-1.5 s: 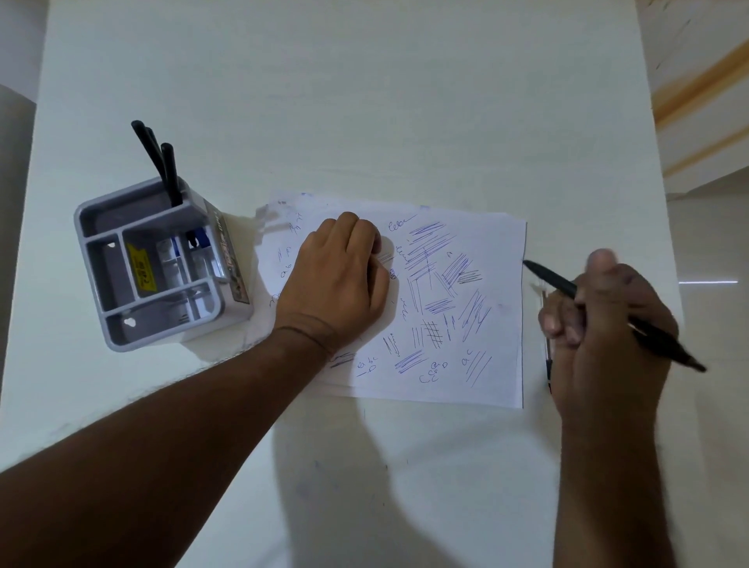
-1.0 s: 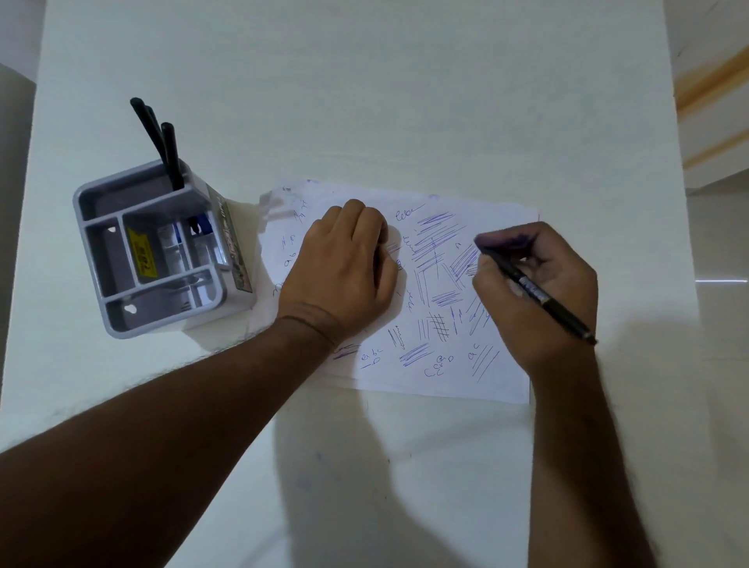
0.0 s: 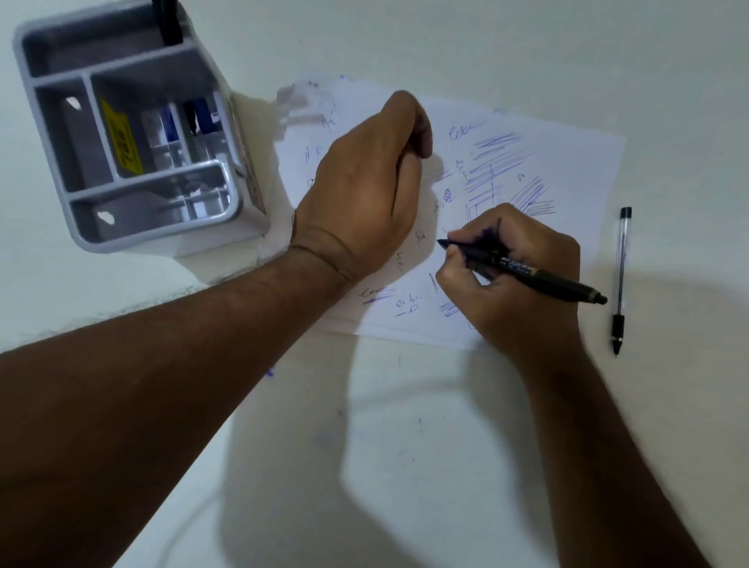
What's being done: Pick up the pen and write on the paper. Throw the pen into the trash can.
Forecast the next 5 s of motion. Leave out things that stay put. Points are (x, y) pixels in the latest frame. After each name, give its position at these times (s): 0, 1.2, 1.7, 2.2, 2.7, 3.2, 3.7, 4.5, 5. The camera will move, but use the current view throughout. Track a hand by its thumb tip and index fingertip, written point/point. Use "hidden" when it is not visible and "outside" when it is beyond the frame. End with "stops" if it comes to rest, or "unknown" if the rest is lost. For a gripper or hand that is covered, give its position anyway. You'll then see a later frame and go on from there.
black retractable pen: (523, 272) (529, 250) (532, 257) (535, 251) (540, 265) (546, 256) (598, 201) outside outside
left hand: (395, 153)/(412, 147) (404, 158)/(414, 152) (405, 162)/(411, 155) (414, 160)/(415, 158) (414, 161)/(415, 159) (416, 165)/(415, 164) (417, 166)/(415, 177) (415, 135)/(418, 159) (438, 172)/(408, 134)
right hand: (455, 249)/(460, 241) (460, 227)/(465, 222) (463, 234)/(467, 230) (470, 226)/(472, 222) (463, 250)/(466, 245) (478, 235)/(478, 233) (524, 206)/(514, 188) outside outside

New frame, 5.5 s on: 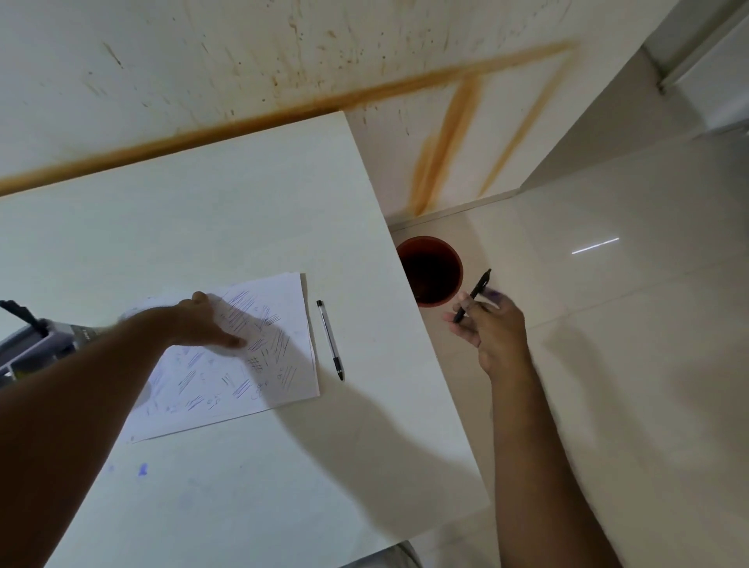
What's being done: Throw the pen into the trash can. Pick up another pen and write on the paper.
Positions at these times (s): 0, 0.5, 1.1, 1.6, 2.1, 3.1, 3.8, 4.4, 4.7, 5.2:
black retractable pen: (473, 295) (464, 309) hidden hidden hidden hidden hidden hidden hidden hidden
clear ballpoint pen with black grip: (330, 340) (330, 340) (330, 340) (330, 340) (340, 348) (267, 379) (259, 387) (261, 388) (264, 382) (259, 387)
left hand: (241, 345)/(198, 306) (242, 348)/(200, 306) (243, 348)/(202, 305) (243, 345)/(202, 310) (190, 345)/(192, 336) (193, 372)/(195, 349) stops
right hand: (461, 299)/(474, 291) (461, 304)/(458, 308) (426, 305)/(420, 297) (326, 354)/(339, 353) (309, 355)/(304, 354) (233, 378)/(234, 374) stops

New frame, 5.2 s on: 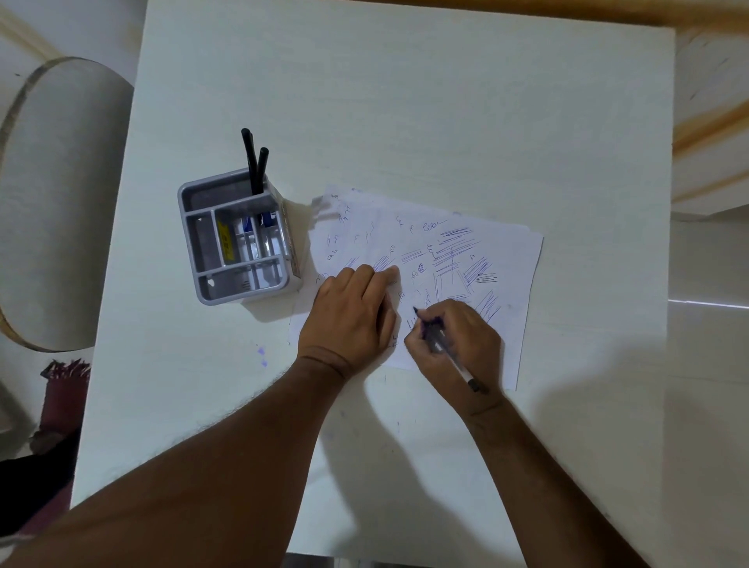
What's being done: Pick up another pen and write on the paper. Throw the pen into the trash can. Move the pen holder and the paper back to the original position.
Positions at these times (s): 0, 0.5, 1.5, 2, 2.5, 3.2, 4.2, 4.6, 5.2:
clear ballpoint pen with black grip: (446, 349) (442, 352) (434, 358) (500, 291) (717, 371) outside hidden hidden hidden
left hand: (381, 301)/(386, 273) (382, 301)/(386, 273) (382, 301)/(386, 273) (378, 302)/(386, 278) (393, 293)/(396, 280) (412, 296)/(411, 284) (376, 344)/(389, 313) (348, 355)/(349, 328) (298, 337)/(294, 326)
right hand: (421, 324)/(425, 324) (418, 326)/(422, 326) (414, 328)/(420, 329) (458, 290)/(452, 285) (678, 379)/(660, 379) outside (643, 357)/(641, 346) (512, 367)/(524, 334) (482, 357)/(522, 335)

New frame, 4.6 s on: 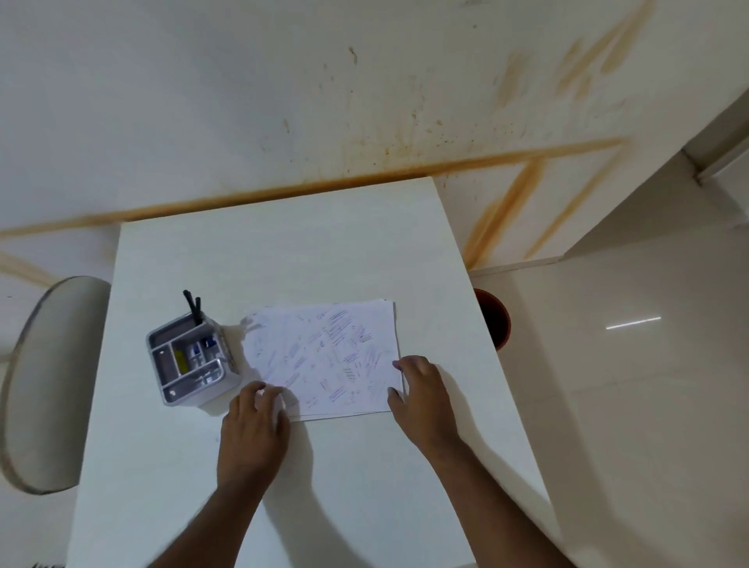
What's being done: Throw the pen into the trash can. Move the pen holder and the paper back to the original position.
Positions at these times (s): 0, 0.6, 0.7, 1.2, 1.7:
scribbled white paper: (323, 360) (322, 359) (320, 359) (326, 362) (318, 297)
gray pen holder: (192, 361) (192, 361) (192, 361) (190, 352) (198, 293)
left hand: (276, 416)/(276, 399) (236, 412)/(234, 407) (207, 414)/(196, 412) (240, 370)/(158, 370) (238, 307)/(159, 302)
right hand: (393, 390)/(396, 366) (371, 390)/(397, 368) (376, 386)/(399, 365) (390, 396)/(396, 380) (379, 311)/(382, 303)

